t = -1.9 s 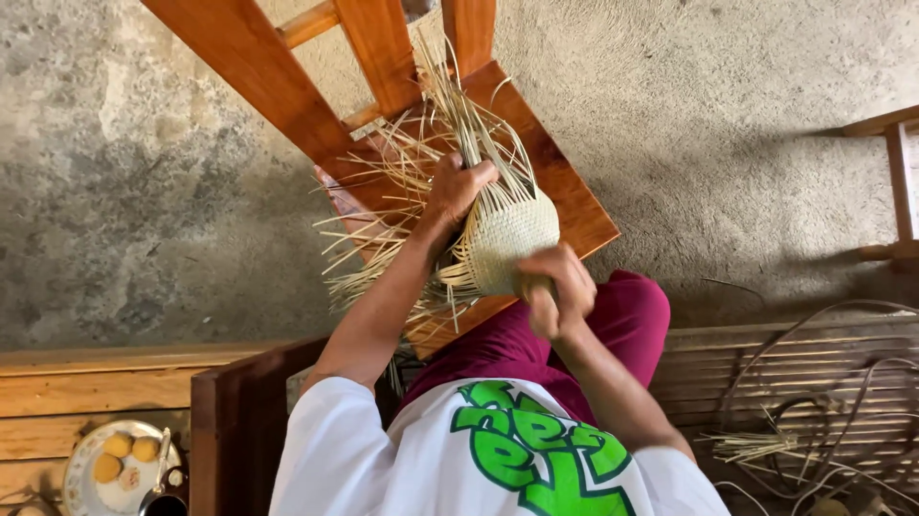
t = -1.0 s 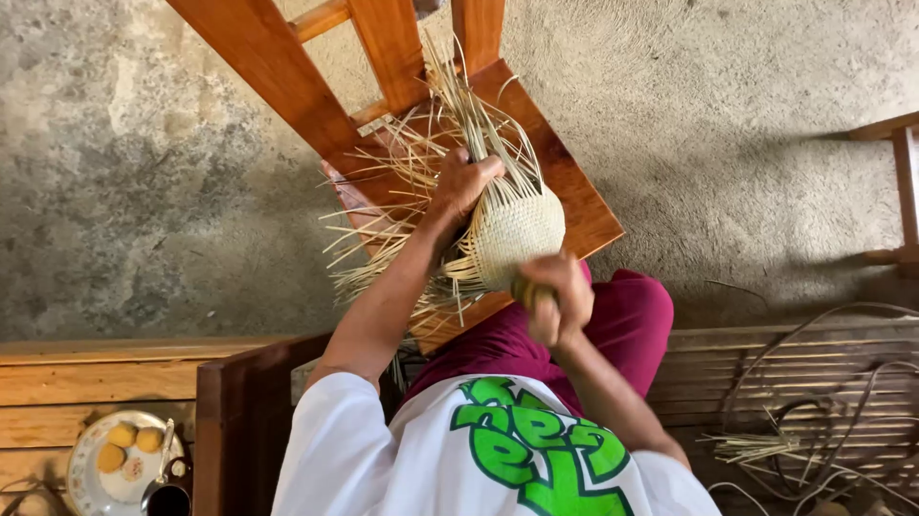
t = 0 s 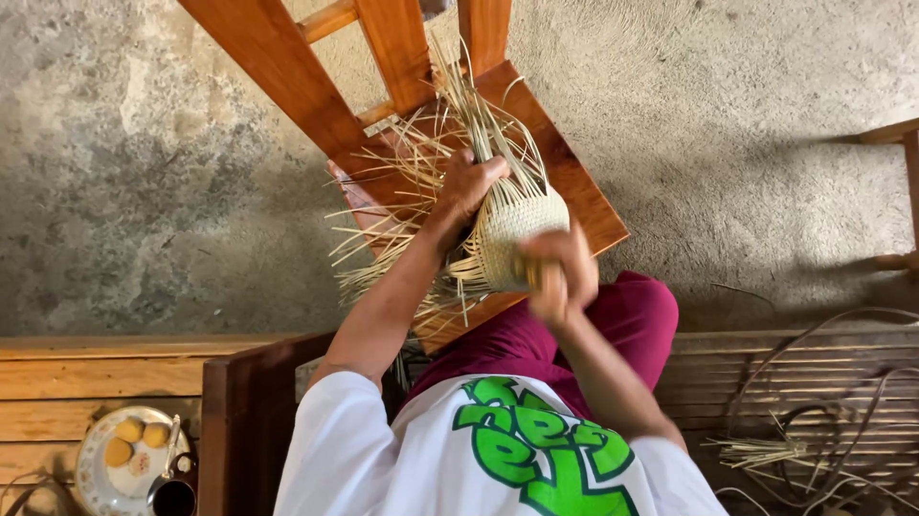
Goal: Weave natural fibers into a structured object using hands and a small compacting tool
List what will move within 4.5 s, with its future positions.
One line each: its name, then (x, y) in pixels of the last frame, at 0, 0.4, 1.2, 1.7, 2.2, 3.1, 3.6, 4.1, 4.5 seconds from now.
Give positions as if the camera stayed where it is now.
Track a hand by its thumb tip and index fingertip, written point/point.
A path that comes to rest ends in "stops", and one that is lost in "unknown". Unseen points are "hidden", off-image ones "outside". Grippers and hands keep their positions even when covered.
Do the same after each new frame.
partly woven straw basket: (515, 229) (498, 237) (517, 233) (516, 231) (517, 229) (510, 237) stops
small bottle with gold cap: (530, 269) (510, 219) (550, 278) (554, 288) (569, 278) (556, 211) (556, 203) (565, 201) (545, 195)
right hand: (545, 272)/(521, 245) (527, 204)/(499, 198) (558, 282)/(541, 258) (568, 290)/(548, 267) (591, 282)/(566, 258) (580, 180)/(542, 188) (585, 160)/(550, 168) (583, 161)/(552, 174) (570, 159)/(535, 176)

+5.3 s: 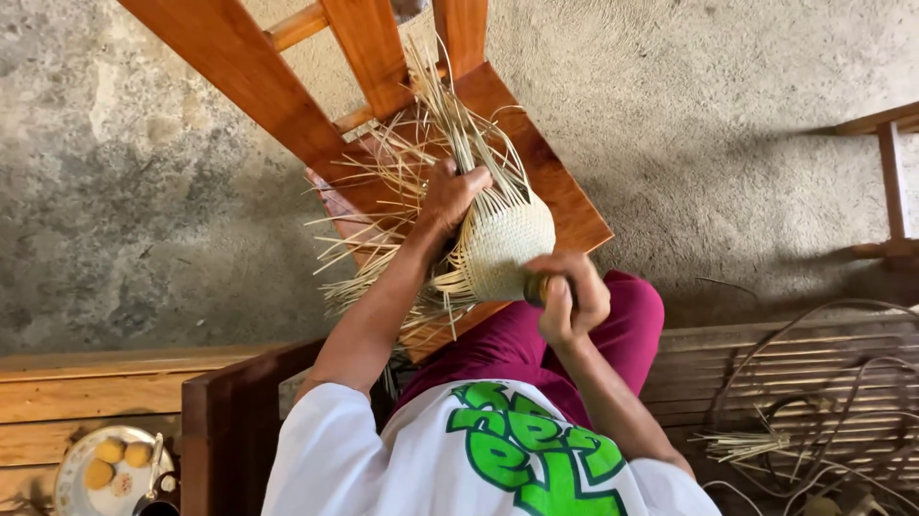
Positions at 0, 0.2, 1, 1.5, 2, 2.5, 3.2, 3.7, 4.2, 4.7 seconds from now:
small bottle with gold cap: (538, 290) (529, 237) (532, 267) (522, 241) (523, 225) (512, 215) (528, 288) (519, 280) (511, 284) (508, 279)
right hand: (554, 270)/(529, 268) (545, 196)/(513, 225) (561, 234)/(526, 248) (551, 208)/(514, 216) (549, 189)/(511, 203) (528, 176)/(500, 183) (549, 281)/(513, 268) (545, 270)/(509, 262) (520, 279)/(495, 263) (523, 274)/(499, 254)

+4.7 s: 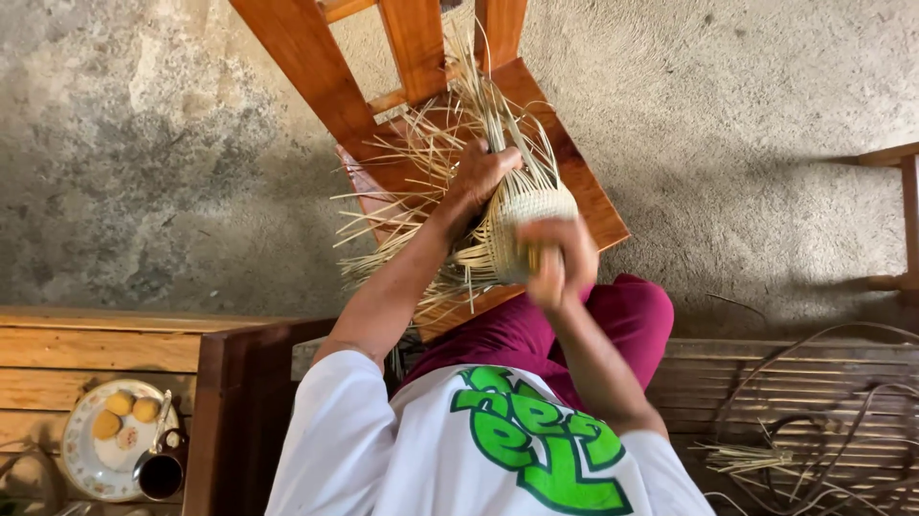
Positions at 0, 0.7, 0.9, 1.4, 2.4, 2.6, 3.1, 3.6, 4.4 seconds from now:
small bottle with gold cap: (528, 255) (514, 299) (520, 244) (521, 275) (544, 237) (554, 272) (563, 274) (577, 261) (561, 183)
right hand: (544, 251)/(522, 231) (508, 312)/(500, 280) (532, 249)/(506, 221) (517, 281)/(506, 256) (579, 226)/(557, 204) (561, 273)/(542, 246) (573, 273)/(558, 255) (599, 258)/(573, 243) (589, 137)/(553, 148)

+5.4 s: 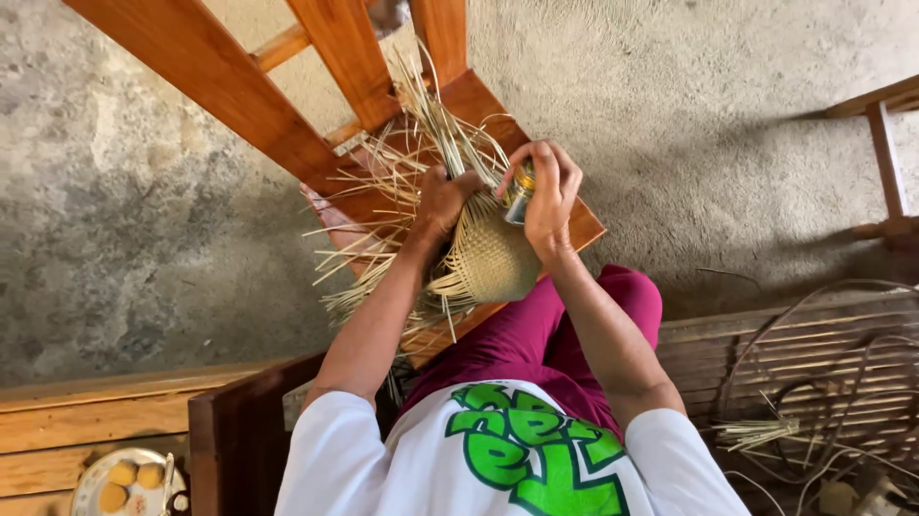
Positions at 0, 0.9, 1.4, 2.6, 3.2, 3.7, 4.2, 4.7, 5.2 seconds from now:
small bottle with gold cap: (521, 195) (516, 258) (519, 264) (478, 248) (489, 281) (497, 275) (518, 265) (543, 228) (549, 233)
right hand: (539, 143)/(510, 164) (542, 236)/(506, 247) (547, 245)/(513, 250) (505, 221)/(474, 217) (531, 258)/(495, 255) (530, 258)/(492, 249) (551, 246)/(523, 236) (570, 195)/(536, 200) (577, 200)/(551, 212)

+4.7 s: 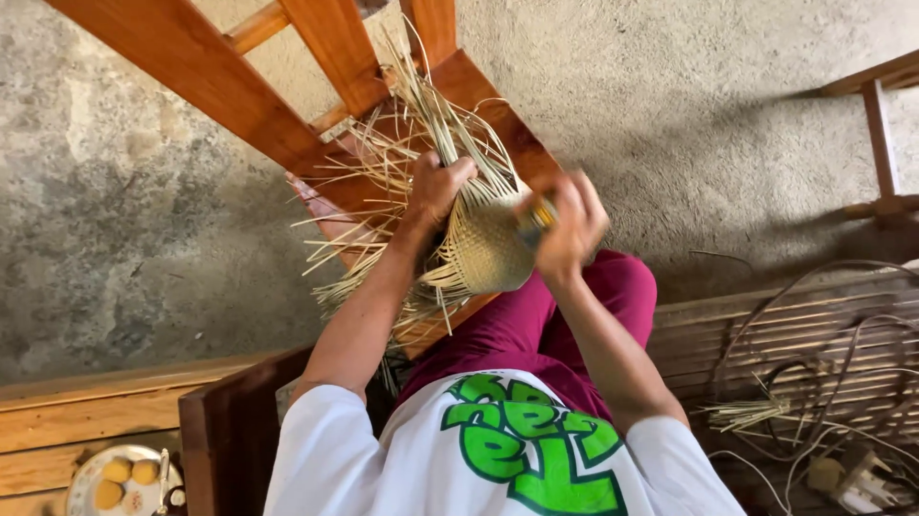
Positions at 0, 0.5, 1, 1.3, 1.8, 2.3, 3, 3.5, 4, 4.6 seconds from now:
small bottle with gold cap: (536, 221) (542, 225) (518, 247) (495, 206) (487, 225) (703, 288) (690, 361) (690, 370) stops
left hand: (468, 172)/(462, 173) (469, 172)/(463, 173) (471, 173)/(463, 178) (471, 162)/(465, 169) (473, 170)/(465, 174) (425, 156)/(425, 171) (421, 287)/(419, 240) (429, 285)/(427, 242) (438, 260)/(429, 250) (437, 256)/(433, 247)
right hand: (563, 184)/(528, 190) (570, 189)/(543, 201) (552, 209)/(521, 224) (516, 162)/(478, 185) (511, 192)/(477, 207) (706, 277)/(733, 270) (681, 350)/(711, 355) (674, 290)/(690, 274) (459, 264)/(463, 256) (472, 257)/(475, 241)

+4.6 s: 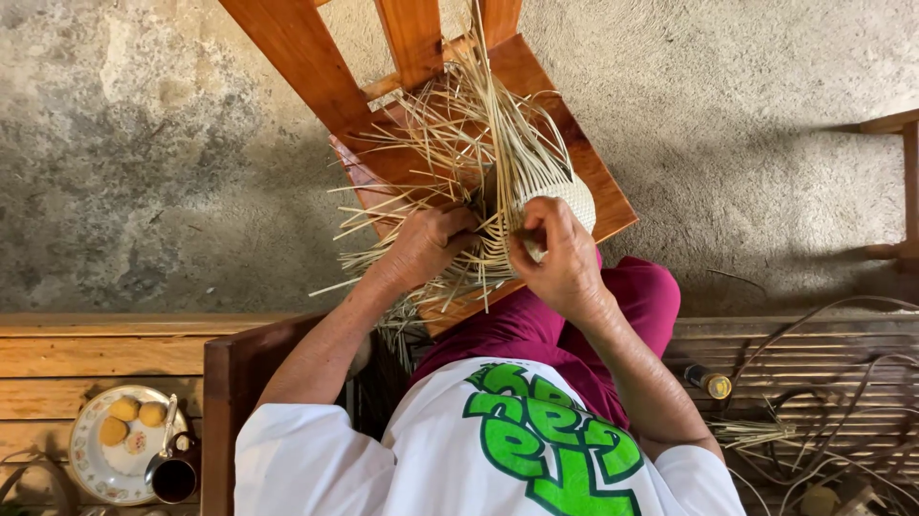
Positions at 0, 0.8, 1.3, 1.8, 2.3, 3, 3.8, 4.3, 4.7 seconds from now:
left hand: (482, 236)/(478, 226) (480, 235)/(477, 229) (450, 252)/(454, 227) (467, 221)/(470, 203) (467, 209)/(453, 204) (470, 217)/(466, 203) (499, 264)/(488, 236) (502, 260)/(490, 236) (522, 278)/(515, 273)
right hand: (521, 241)/(530, 224) (513, 243)/(514, 200) (622, 190)/(607, 183) (613, 196)/(573, 192) (613, 194)/(597, 168) (629, 210)/(578, 190) (508, 259)/(510, 246) stops

